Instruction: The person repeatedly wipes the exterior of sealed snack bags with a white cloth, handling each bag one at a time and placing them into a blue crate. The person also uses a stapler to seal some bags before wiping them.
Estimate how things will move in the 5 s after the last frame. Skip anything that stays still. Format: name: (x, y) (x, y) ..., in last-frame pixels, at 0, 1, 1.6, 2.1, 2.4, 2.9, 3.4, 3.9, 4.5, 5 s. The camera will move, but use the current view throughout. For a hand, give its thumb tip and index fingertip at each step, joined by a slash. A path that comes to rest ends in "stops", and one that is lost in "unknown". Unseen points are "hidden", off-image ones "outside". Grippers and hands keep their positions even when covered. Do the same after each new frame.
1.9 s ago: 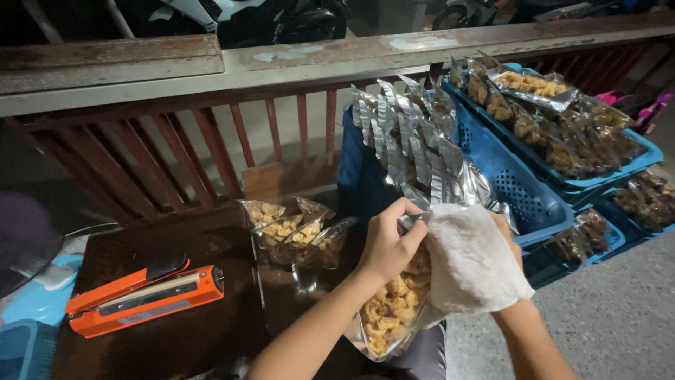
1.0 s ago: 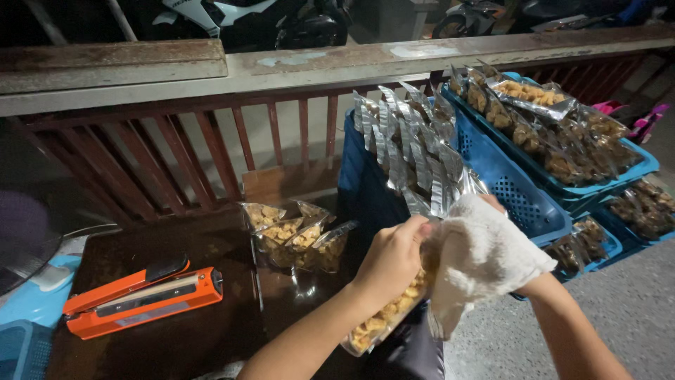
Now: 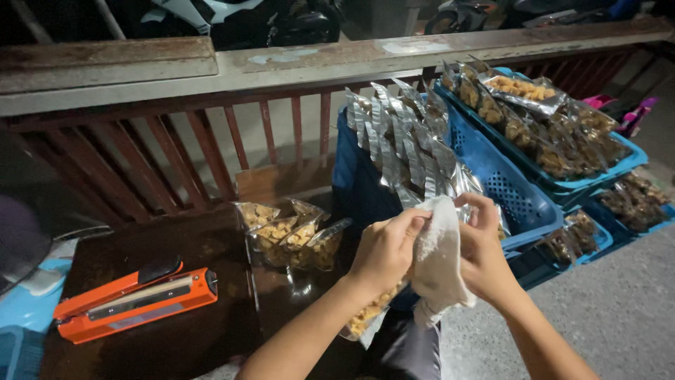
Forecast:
white cloth: (439, 259) (446, 261) (440, 273) (471, 262) (427, 284) (404, 273) (401, 271) (390, 280) (407, 305) (374, 259)
clear and foil snack bag: (380, 301) (376, 300) (377, 305) (395, 278) (387, 258) (387, 241) (360, 218) (353, 211) (383, 214) (368, 216)
left hand: (423, 220)/(429, 216) (397, 228)/(413, 217) (406, 226)/(415, 222) (387, 200)/(394, 195) (361, 173)/(361, 185) (384, 214)/(399, 196) (349, 222)/(363, 219) (347, 218)/(354, 198) (327, 184)/(313, 182) (359, 220)/(385, 206)
right hand: (436, 253)/(437, 231) (430, 255)/(428, 219) (426, 264)/(417, 226) (445, 240)/(456, 225) (379, 275)/(384, 252) (366, 270)/(373, 245) (355, 252)/(365, 226) (348, 258)/(360, 229) (381, 286)/(384, 252) (365, 233)/(363, 217)

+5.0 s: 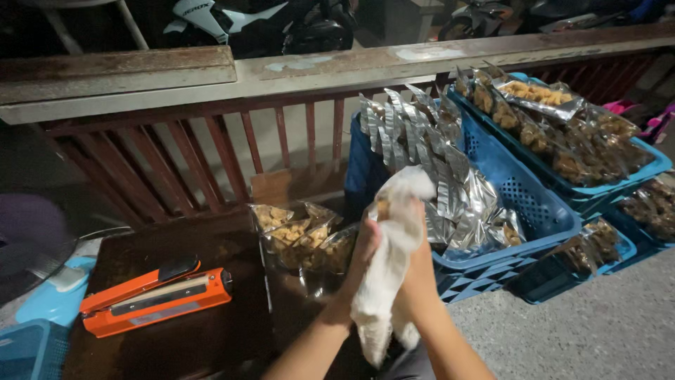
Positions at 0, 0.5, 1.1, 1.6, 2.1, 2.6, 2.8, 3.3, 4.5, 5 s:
white cloth: (388, 259) (394, 277) (371, 308) (347, 347) (335, 323) (363, 296) (392, 295) (542, 262) (600, 245) (508, 292)
clear and foil snack bag: (382, 216) (387, 214) (350, 246) (324, 285) (308, 254) stops
clear and foil snack bag: hidden hidden hidden hidden hidden hidden hidden hidden (568, 195) (449, 258)
left hand: (374, 221)/(398, 208) (383, 239)/(373, 197) (343, 255)/(345, 222) (324, 297)/(302, 265) (311, 255)/(284, 247) (345, 256)/(347, 246) (364, 225)/(372, 218) (434, 201)/(425, 173) (438, 218)/(443, 206) (452, 295)/(435, 227)
right hand: (379, 233)/(377, 217) (376, 240)/(385, 217) (374, 299)/(380, 272) (321, 302)/(332, 278) (315, 280)/(329, 245) (366, 270)/(367, 249) (397, 283)/(387, 276) (484, 255)/(483, 238) (650, 222)/(641, 213) (535, 247)/(534, 229)

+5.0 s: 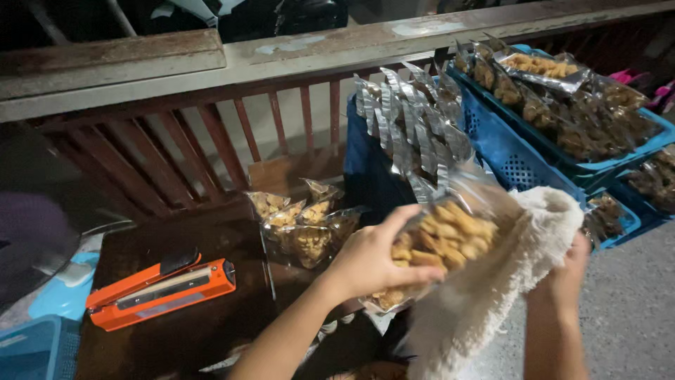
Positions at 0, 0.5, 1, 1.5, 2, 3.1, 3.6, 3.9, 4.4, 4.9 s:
white cloth: (501, 274) (452, 253) (449, 263) (435, 264) (434, 269) (432, 277) (439, 241) (426, 250) (424, 257) (425, 266)
clear and foil snack bag: (441, 243) (395, 269) (389, 275) (381, 268) (380, 278) (381, 287) (366, 296) (380, 298) (374, 302) (375, 278)
left hand: (443, 281)/(426, 212) (391, 206)/(401, 208) (383, 201)/(386, 197) (375, 198)/(379, 189) (393, 217)/(389, 220) (393, 223)/(395, 219) (393, 226)/(392, 219) (399, 237)/(402, 225) (385, 238)/(390, 237) (384, 223)/(389, 222)
right hand: (528, 229)/(528, 211) (451, 240)/(448, 223) (449, 241)/(446, 228) (439, 247)/(445, 230) (437, 248)/(442, 231) (437, 259)/(443, 241) (424, 267)/(435, 251) (422, 249)/(419, 231) (417, 240)/(402, 211) (412, 250)/(406, 217)

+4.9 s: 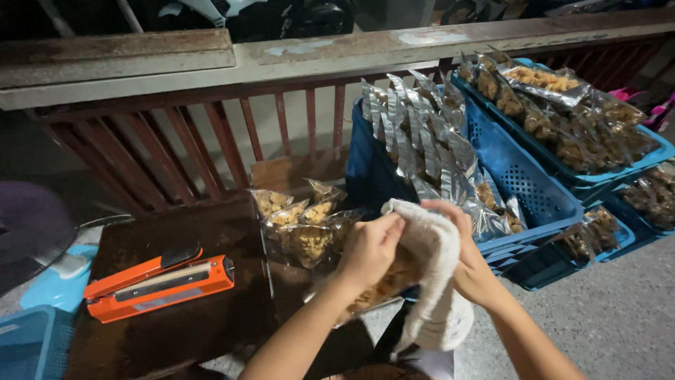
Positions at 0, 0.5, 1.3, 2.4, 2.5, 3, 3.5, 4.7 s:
white cloth: (435, 269) (423, 255) (419, 254) (432, 253) (446, 238) (420, 240) (398, 276) (414, 251)
clear and foil snack bag: (385, 280) (375, 262) (372, 262) (411, 234) (416, 242) (390, 249) (372, 210) (410, 220)
left hand: (394, 226)/(399, 225) (400, 200)/(399, 201) (411, 192)/(422, 190) (403, 200)/(434, 194) (404, 226)/(436, 204) (394, 241)/(403, 196) (387, 235)/(375, 189) (392, 221)/(405, 195)
right hand: (422, 253)/(417, 220) (438, 245)/(427, 226) (425, 227)/(425, 194) (425, 281)/(429, 272) (420, 270)/(427, 249) (380, 255)/(397, 224) (364, 264)/(373, 235) (386, 265)/(392, 235)

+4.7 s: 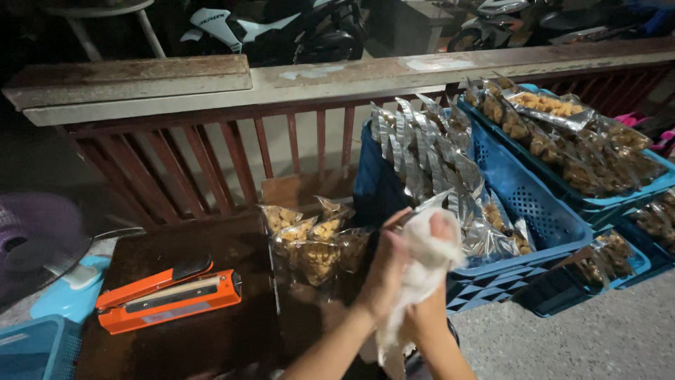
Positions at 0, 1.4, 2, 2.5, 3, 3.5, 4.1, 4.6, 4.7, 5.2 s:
white cloth: (419, 269) (367, 334) (385, 298) (439, 245) (441, 267) (478, 282) (512, 171) (513, 184) (529, 190) (509, 263)
clear and foil snack bag: (413, 237) (358, 276) (364, 270) (364, 270) (364, 270) (364, 270) hidden hidden hidden hidden
clear and foil snack bag: hidden hidden hidden hidden hidden hidden hidden (490, 105) (509, 107) (423, 252)
left hand: (396, 238)/(410, 214) (349, 278)/(350, 259) (380, 257)/(387, 233) (405, 188)/(431, 164) (452, 189)/(478, 182) (451, 184)/(468, 178) (419, 203)/(418, 168) (404, 189)/(410, 174) (411, 184)/(416, 172) (431, 184)/(431, 172)
right hand: (391, 283)/(397, 253) (345, 295)/(349, 288) (391, 271)/(394, 240) (479, 241)/(470, 230) (500, 254)/(488, 248) (469, 216)/(461, 217) (484, 103)/(484, 106) (496, 115)/(503, 115) (534, 123)/(531, 121) (489, 214)/(486, 212)

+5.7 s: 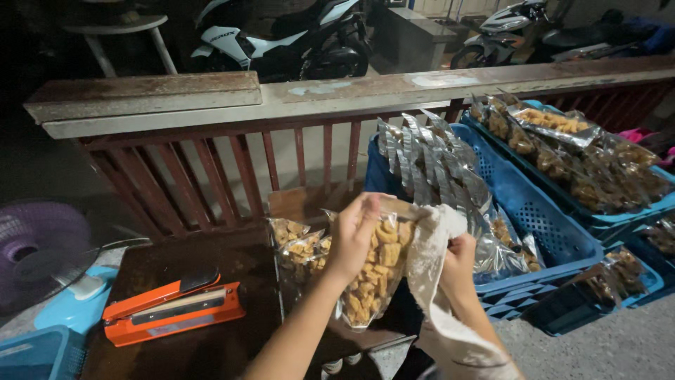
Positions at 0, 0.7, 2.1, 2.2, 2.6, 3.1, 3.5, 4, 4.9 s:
white cloth: (438, 274) (431, 278) (395, 277) (395, 275) (412, 266) (388, 290) (404, 293) (394, 292) (365, 258)
clear and foil snack bag: (378, 264) (364, 280) (335, 298) (339, 315) (344, 296) (328, 311) (344, 304) (363, 279) (340, 272)
left hand: (379, 200)/(391, 200) (379, 216)/(373, 217) (353, 232)/(366, 231) (359, 234)/(367, 229) (355, 235)/(359, 232) (357, 245)/(361, 238) (336, 235)/(343, 232) (343, 241)/(333, 229) (336, 275)/(339, 240)
right hand: (425, 234)/(424, 223) (407, 254)/(402, 240) (381, 265)/(377, 233) (374, 267)/(367, 237) (396, 249)/(393, 222) (370, 261)/(365, 249) (394, 260)/(392, 244) (391, 273)/(383, 262) (343, 272)/(343, 243)

